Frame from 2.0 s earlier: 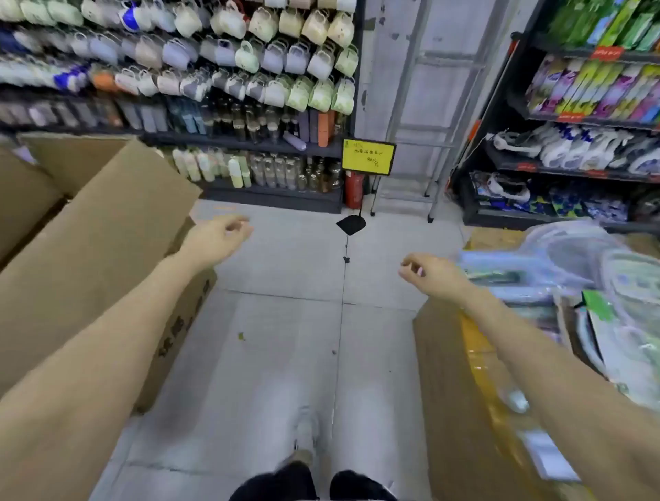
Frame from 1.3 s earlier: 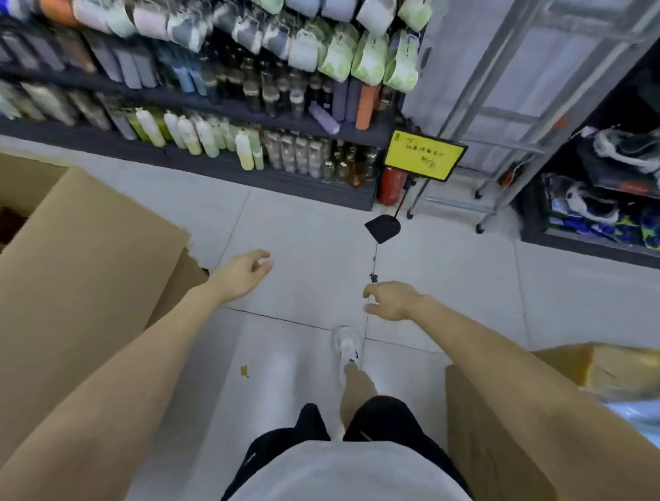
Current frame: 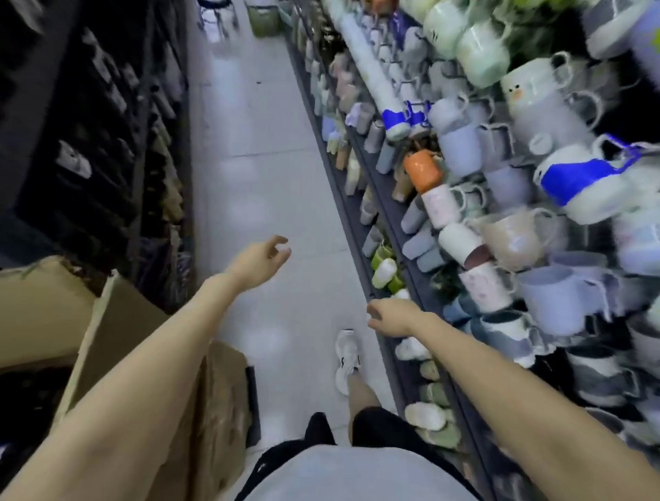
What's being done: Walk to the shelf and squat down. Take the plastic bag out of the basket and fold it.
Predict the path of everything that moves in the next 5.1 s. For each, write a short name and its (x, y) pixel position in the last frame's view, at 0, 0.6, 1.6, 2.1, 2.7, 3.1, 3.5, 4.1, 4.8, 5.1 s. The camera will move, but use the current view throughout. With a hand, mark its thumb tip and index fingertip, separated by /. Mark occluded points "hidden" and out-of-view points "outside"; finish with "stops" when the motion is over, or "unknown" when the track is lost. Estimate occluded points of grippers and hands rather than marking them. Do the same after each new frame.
left hand: (288, 249)/(284, 241) (242, 88)/(236, 90) outside outside outside outside outside outside outside outside
right hand: (366, 318)/(368, 306) (305, 141)/(305, 141) outside outside outside outside outside outside outside outside

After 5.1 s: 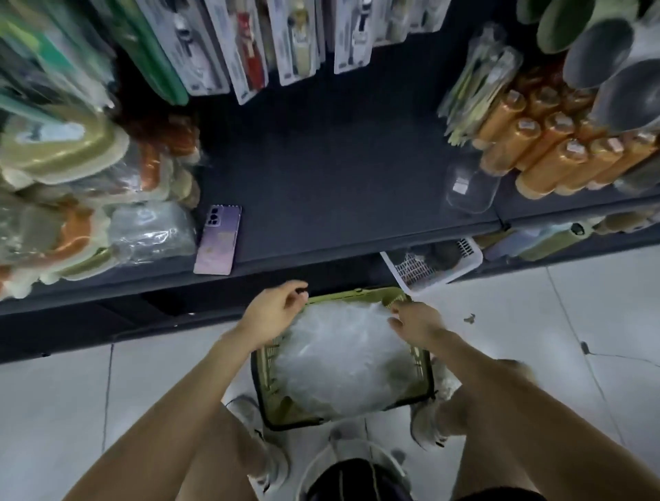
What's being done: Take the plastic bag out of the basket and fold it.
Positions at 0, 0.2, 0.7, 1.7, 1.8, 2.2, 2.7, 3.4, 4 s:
clear plastic bag: hidden hidden (342, 349) (355, 376) (361, 370) (369, 340) (349, 242) (316, 212) (320, 209)
left hand: (306, 292)/(306, 283) (308, 302)/(309, 297) (324, 330)/(318, 325) (334, 345)/(321, 344) (344, 355)/(328, 345) (322, 319)/(326, 323) (292, 239)/(298, 248) (259, 228)/(260, 233) (280, 241)/(278, 242)
right hand: (387, 314)/(390, 306) (367, 308)/(370, 301) (362, 326)/(360, 312) (353, 323)/(354, 329) (354, 317)/(357, 324) (385, 276)/(394, 290) (404, 193)/(424, 153) (398, 231)/(394, 222) (400, 216)/(403, 222)

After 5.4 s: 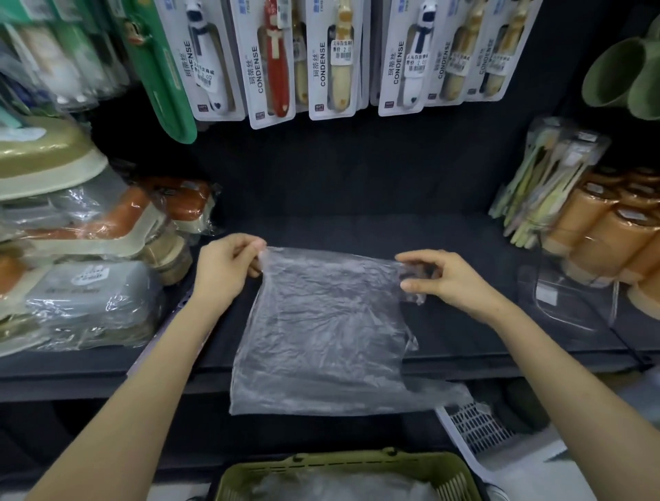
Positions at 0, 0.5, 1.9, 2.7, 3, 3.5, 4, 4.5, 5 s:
clear plastic bag: (328, 331) (335, 334) (344, 347) (344, 311) (328, 321) (336, 324) (332, 310) (349, 304) (361, 306)
left hand: (256, 240)/(263, 245) (238, 244)/(248, 253) (314, 242)/(315, 234) (274, 272)/(280, 281) (266, 288)/(268, 299) (309, 236)/(308, 256) (291, 230)/(297, 229) (291, 232)/(274, 238) (325, 262)/(313, 241)
right hand: (397, 283)/(393, 257) (423, 273)/(435, 294) (311, 256)/(317, 239) (372, 228)/(379, 219) (375, 270)/(378, 253) (378, 261)/(381, 259) (408, 267)/(408, 264) (405, 226)/(401, 222) (410, 250)/(415, 237)

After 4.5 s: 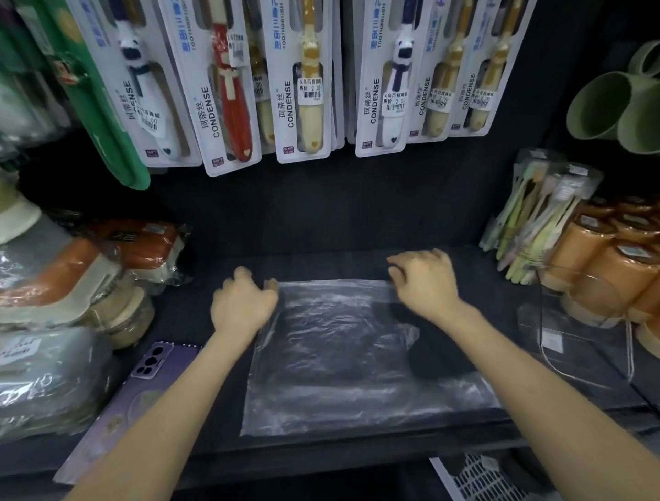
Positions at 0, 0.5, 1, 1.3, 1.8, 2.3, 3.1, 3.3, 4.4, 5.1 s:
clear plastic bag: (335, 356) (349, 356) (333, 350) (340, 357) (338, 400) (334, 371) (338, 352) (338, 350) (336, 355) (355, 353)
left hand: (268, 277)/(250, 283) (307, 308)/(294, 283) (302, 402)/(290, 339) (303, 384)/(288, 339) (244, 437)/(277, 431) (252, 353)/(248, 376) (307, 355)/(306, 331) (312, 359)/(300, 311) (322, 362)/(308, 315) (316, 351)/(291, 300)
right hand: (393, 266)/(389, 260) (400, 291)/(405, 274) (332, 391)/(339, 359) (403, 405)/(399, 350) (389, 452)/(394, 459) (378, 331)/(378, 348) (368, 319)/(371, 334) (361, 314)/(369, 332) (342, 352)/(342, 309) (381, 381)/(381, 388)

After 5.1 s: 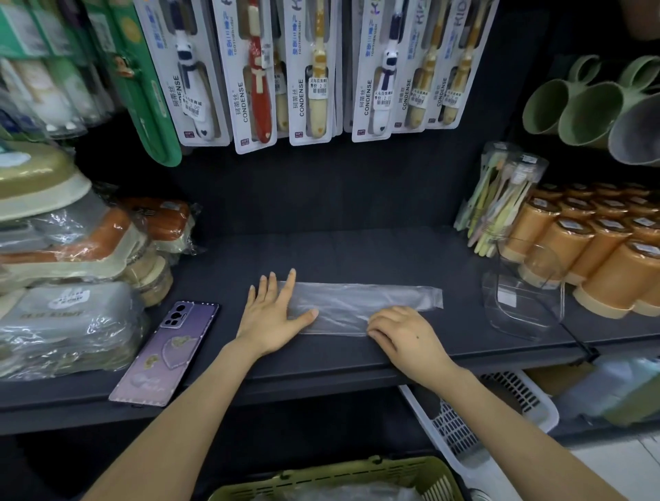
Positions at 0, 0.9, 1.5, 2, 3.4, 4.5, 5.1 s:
clear plastic bag: (349, 308) (342, 323) (341, 324) (354, 325) (360, 330) (326, 297) (325, 317)
left hand: (316, 307)/(293, 267) (279, 317)/(278, 321) (271, 304)/(268, 290) (324, 330)/(312, 293) (332, 329)/(307, 287) (335, 306)/(347, 308) (329, 313)/(330, 304)
right hand: (370, 328)/(371, 335) (383, 312)/(386, 316) (378, 309)/(378, 314) (389, 299)/(381, 299) (409, 326)/(413, 324) (346, 305)/(345, 313) (349, 329)/(355, 335)

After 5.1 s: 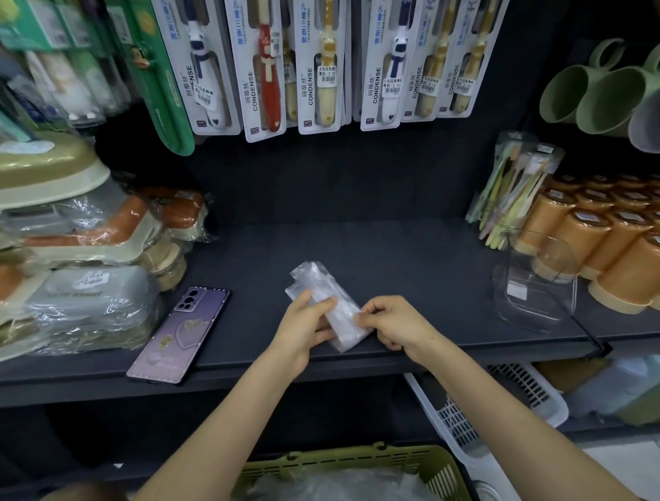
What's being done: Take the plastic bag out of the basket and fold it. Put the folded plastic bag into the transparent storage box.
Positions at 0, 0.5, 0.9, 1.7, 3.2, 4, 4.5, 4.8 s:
clear plastic bag: (332, 305) (339, 318) (361, 330) (339, 319) (366, 318) (370, 329) (413, 312) (470, 314)
left hand: (336, 301)/(337, 292) (303, 273)/(299, 256) (355, 315)/(354, 290) (315, 298)/(312, 267) (358, 316)/(365, 304) (349, 302)/(368, 300) (404, 314)/(397, 307) (456, 310)/(455, 297)
right hand: (356, 317)/(361, 322) (371, 328)/(370, 322) (377, 320)/(378, 325) (373, 323)/(366, 293) (400, 280)/(407, 285) (384, 305)/(378, 300) (435, 308)/(430, 279) (485, 301)/(488, 307)

